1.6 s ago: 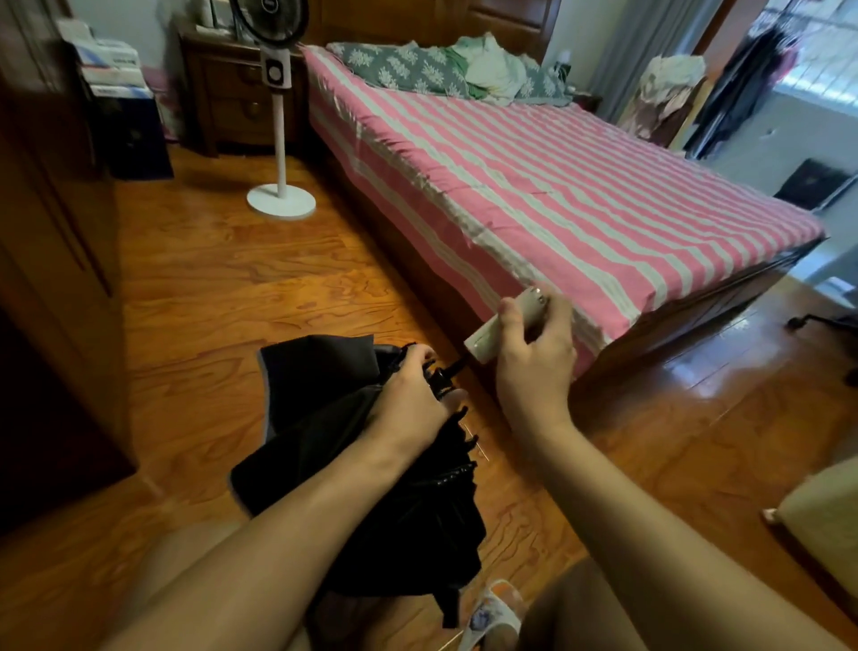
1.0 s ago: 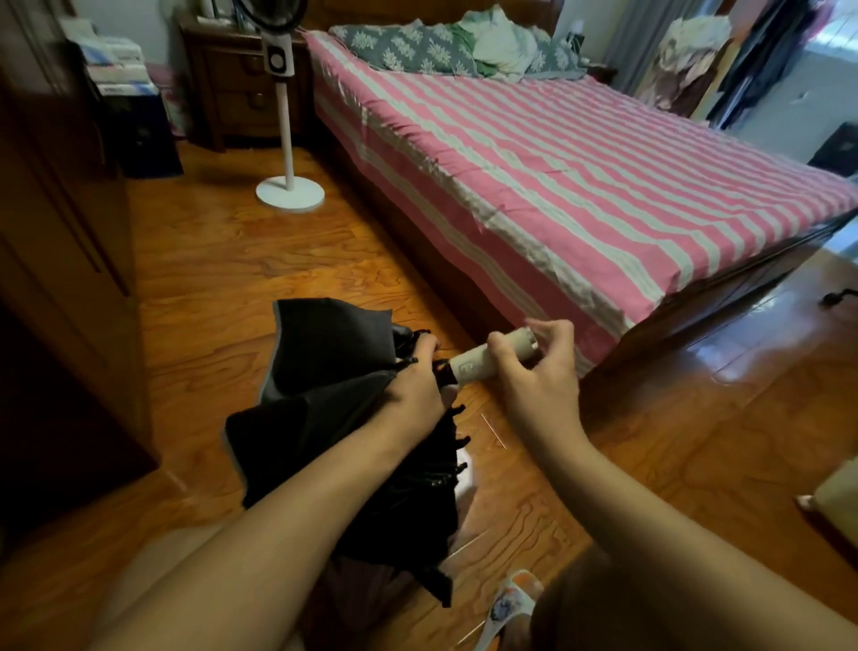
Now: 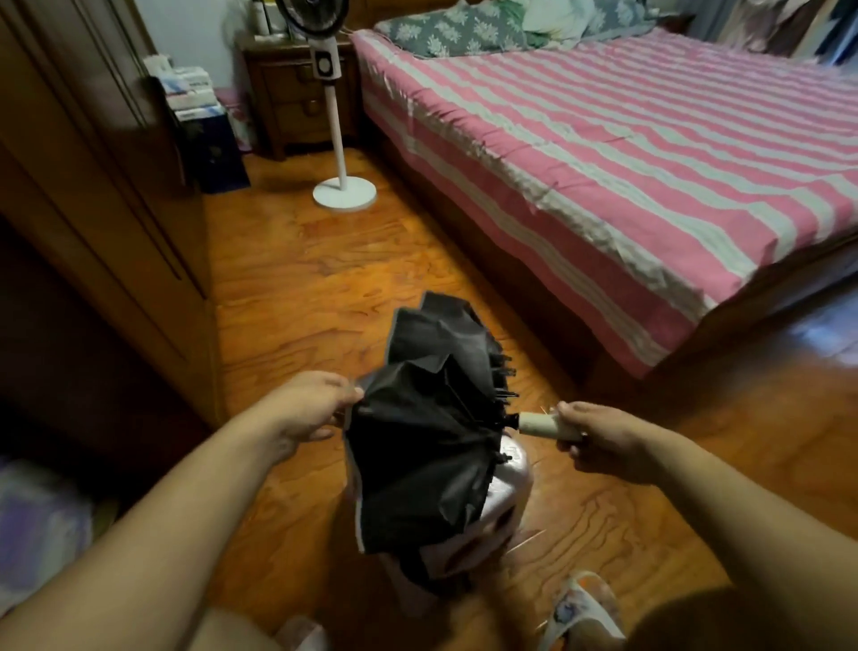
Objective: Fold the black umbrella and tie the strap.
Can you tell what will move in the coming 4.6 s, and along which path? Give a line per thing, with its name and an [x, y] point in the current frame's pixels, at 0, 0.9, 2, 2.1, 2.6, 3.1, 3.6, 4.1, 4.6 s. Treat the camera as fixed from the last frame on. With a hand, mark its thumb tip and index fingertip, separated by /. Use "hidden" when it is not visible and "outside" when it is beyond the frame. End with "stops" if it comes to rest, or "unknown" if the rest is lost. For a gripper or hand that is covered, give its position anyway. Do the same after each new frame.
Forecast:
black folding umbrella: [429, 430] [436, 443] [440, 443] [442, 446] [444, 436] [446, 400] [437, 340] [408, 360] [446, 452]
left hand: [364, 390]/[364, 400] [385, 401]/[393, 418] [382, 436]/[392, 427] [379, 469]/[389, 466] [379, 499]/[374, 492] [349, 443]/[353, 444] [358, 359]/[358, 338] [401, 410]/[399, 421] [361, 465]/[360, 438]
right hand: [557, 405]/[548, 422] [477, 433]/[483, 438] [508, 442]/[510, 432] [529, 480]/[523, 469] [543, 481]/[553, 426] [531, 458]/[528, 463] [536, 412]/[512, 433] [373, 466]/[362, 460] [557, 490]/[548, 474]

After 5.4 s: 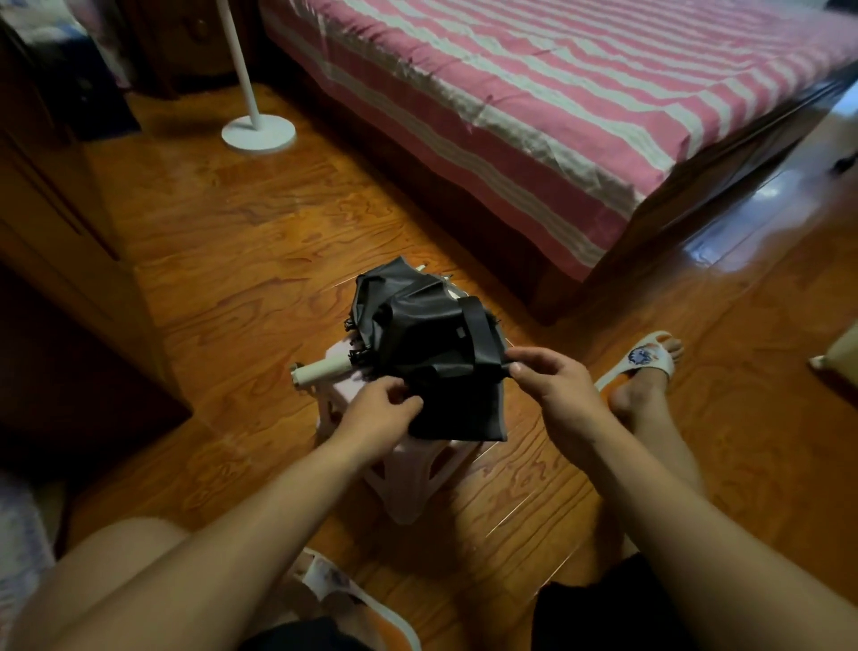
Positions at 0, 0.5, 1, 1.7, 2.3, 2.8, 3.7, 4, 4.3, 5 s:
black folding umbrella: [426, 352] [420, 350] [429, 351] [430, 348] [429, 347] [434, 355] [438, 349] [431, 345] [434, 338] [451, 325]
left hand: [418, 393]/[411, 382] [408, 397]/[396, 391] [418, 383]/[400, 357] [420, 381]/[407, 308] [417, 358]/[425, 344] [426, 406]/[437, 391] [371, 342]/[384, 349] [377, 324]/[383, 328] [395, 335]/[394, 341] [420, 335]/[396, 291]
right hand: [513, 370]/[503, 354] [459, 380]/[473, 380] [488, 305]/[475, 317] [501, 283]/[492, 307] [506, 298]/[495, 302] [565, 404]/[551, 404] [473, 305]/[472, 289] [424, 275]/[429, 260] [442, 258]/[440, 263] [496, 259]/[487, 254]

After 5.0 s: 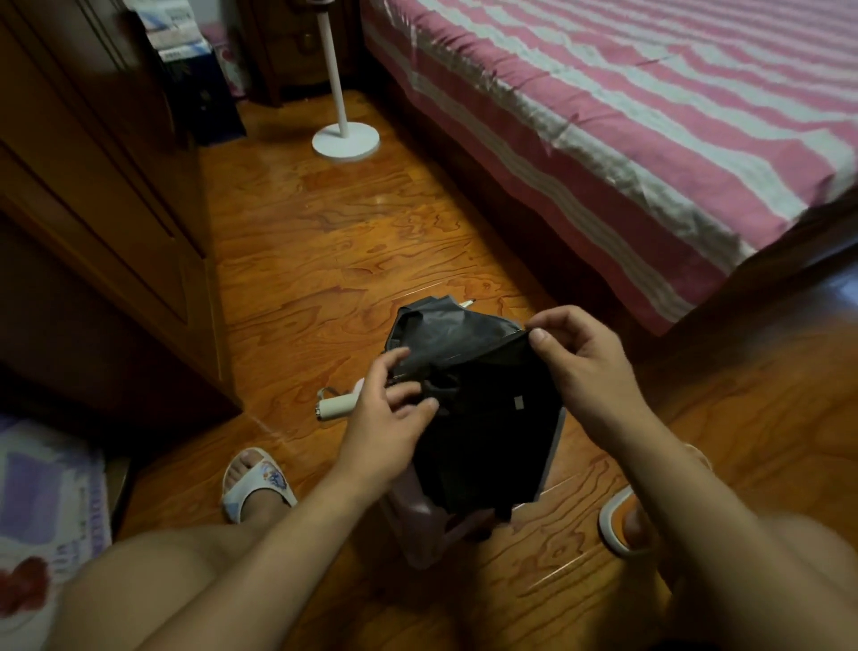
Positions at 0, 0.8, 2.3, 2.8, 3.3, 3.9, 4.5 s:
black folding umbrella: [469, 400] [476, 400] [454, 388] [462, 390] [468, 397] stops
left hand: [435, 404]/[416, 351] [440, 397]/[433, 355] [378, 371]/[387, 370] [416, 377]/[411, 356] [444, 391]/[436, 374] [441, 379]/[437, 360] [446, 401]/[421, 354]
right hand: [531, 332]/[521, 325] [548, 324]/[530, 319] [471, 321]/[479, 312] [511, 368]/[513, 383] [527, 382]/[548, 390] [532, 377]/[559, 384] [532, 325]/[515, 312]

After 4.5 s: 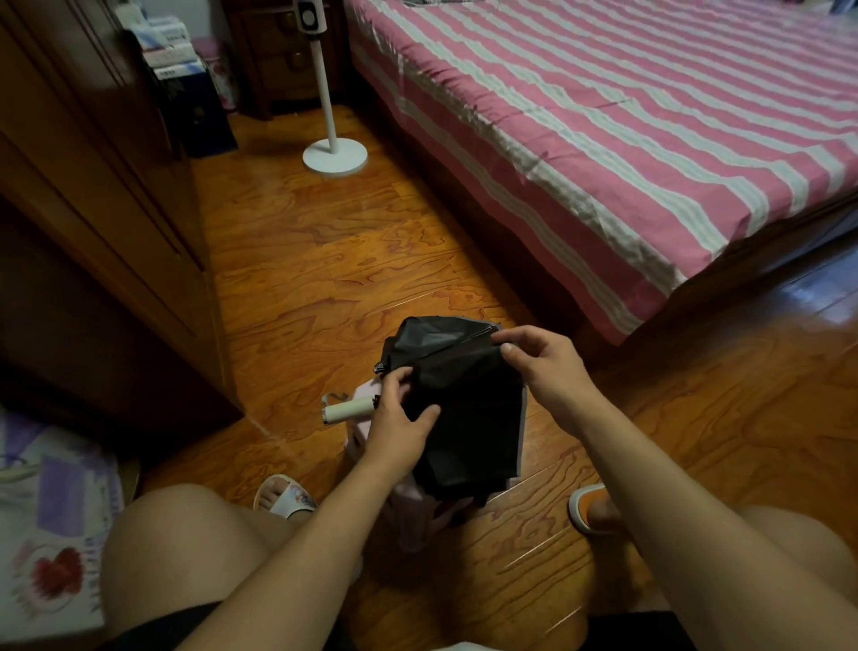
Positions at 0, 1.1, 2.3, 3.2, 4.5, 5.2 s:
left hand: [436, 405]/[415, 367] [429, 382]/[434, 374] [438, 462]/[445, 452] [437, 414]/[425, 420] [396, 372]/[398, 352] [427, 357]/[424, 339]
right hand: [504, 345]/[490, 336] [509, 348]/[501, 338] [440, 310]/[443, 303] [516, 334]/[508, 328] [529, 325]/[518, 318] [510, 312]/[495, 304]

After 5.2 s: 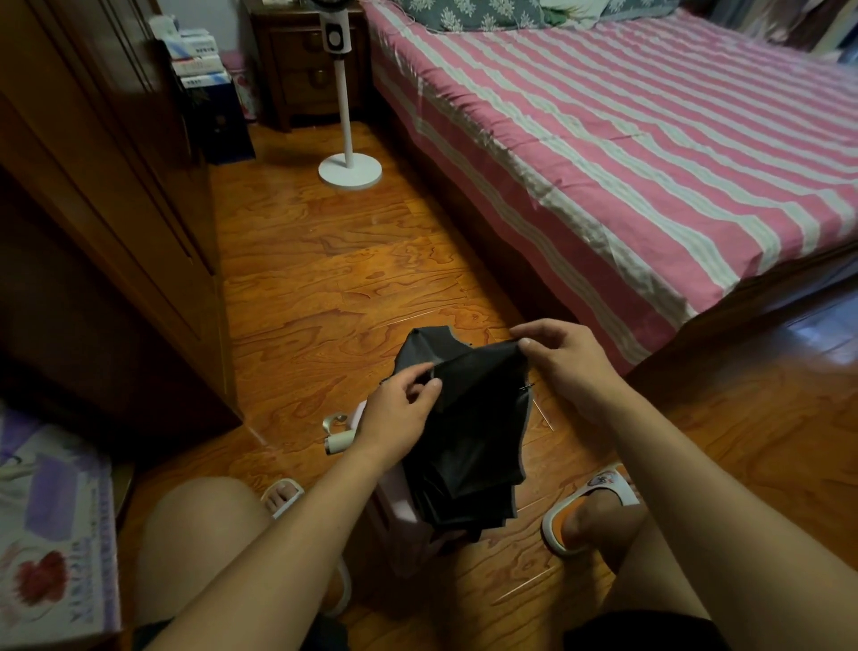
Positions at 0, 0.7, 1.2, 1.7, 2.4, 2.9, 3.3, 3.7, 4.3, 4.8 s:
black folding umbrella: [463, 427] [463, 422] [463, 421] [457, 421] [450, 419] [446, 418] [450, 417] [463, 423] stops
left hand: [436, 379]/[434, 360] [421, 357]/[429, 337] [429, 366]/[431, 361] [443, 413]/[447, 408] [432, 516]/[457, 479] [437, 538]/[464, 502] [399, 397]/[403, 390] [438, 374]/[431, 362] [444, 380]/[421, 367] [434, 362]/[426, 332]
right hand: [524, 338]/[508, 329] [515, 334]/[510, 315] [510, 348]/[507, 314] [529, 402]/[520, 393] [522, 504]/[513, 497] [442, 332]/[456, 322] [484, 352]/[492, 357] [493, 348]/[500, 354] [502, 343]/[507, 349] [503, 340]/[502, 327]

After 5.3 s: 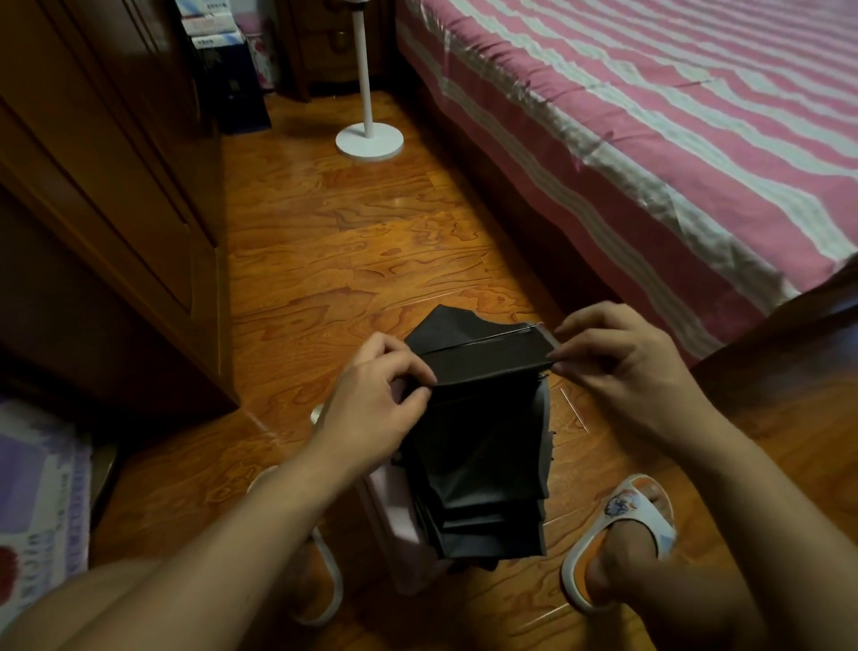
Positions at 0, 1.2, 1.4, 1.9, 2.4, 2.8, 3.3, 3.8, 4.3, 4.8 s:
black folding umbrella: [476, 432] [458, 439] [467, 448] [477, 443] stops
left hand: [424, 386]/[432, 384] [442, 524]/[442, 508] [409, 414]/[424, 421] [443, 389]/[448, 382] [441, 376]/[417, 346] [427, 385]/[434, 303] [412, 348]/[420, 338] [427, 352]/[428, 315] [436, 356]/[435, 321] [437, 358]/[432, 316]
right hand: [554, 368]/[548, 360] [502, 357]/[495, 362] [519, 407]/[516, 428] [530, 376]/[529, 376] [534, 338]/[533, 338] [540, 329]/[541, 327] [536, 342]/[527, 298] [547, 331]/[532, 313] stops

